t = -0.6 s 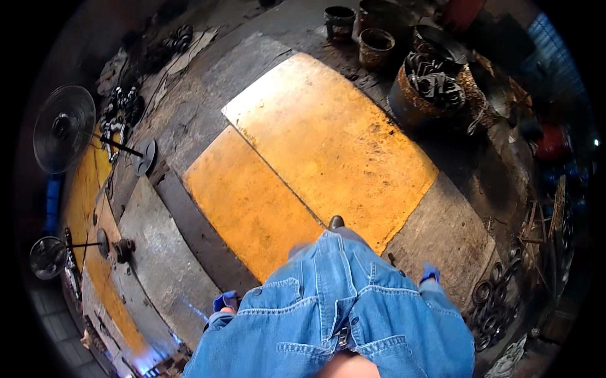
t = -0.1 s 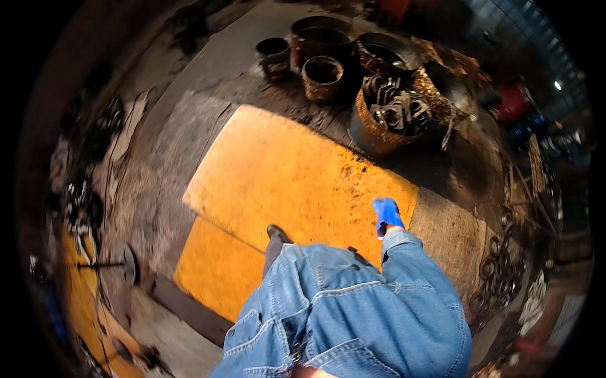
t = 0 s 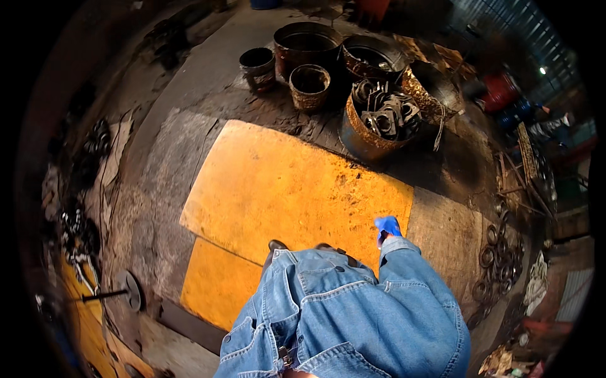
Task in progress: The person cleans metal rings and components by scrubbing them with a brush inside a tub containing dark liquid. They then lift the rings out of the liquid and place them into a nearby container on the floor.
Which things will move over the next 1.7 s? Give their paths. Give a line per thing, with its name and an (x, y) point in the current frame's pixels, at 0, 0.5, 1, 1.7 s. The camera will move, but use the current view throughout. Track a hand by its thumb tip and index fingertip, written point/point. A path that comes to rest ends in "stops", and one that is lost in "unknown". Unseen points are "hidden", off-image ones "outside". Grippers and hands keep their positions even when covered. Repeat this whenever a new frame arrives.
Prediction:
left hand: (232, 327)/(237, 330) (179, 233)/(183, 239) (157, 225)/(162, 231) (144, 142)/(148, 144)
right hand: (375, 216)/(376, 222) (360, 210)/(362, 214) (292, 108)/(294, 114) (276, 88)/(280, 87)

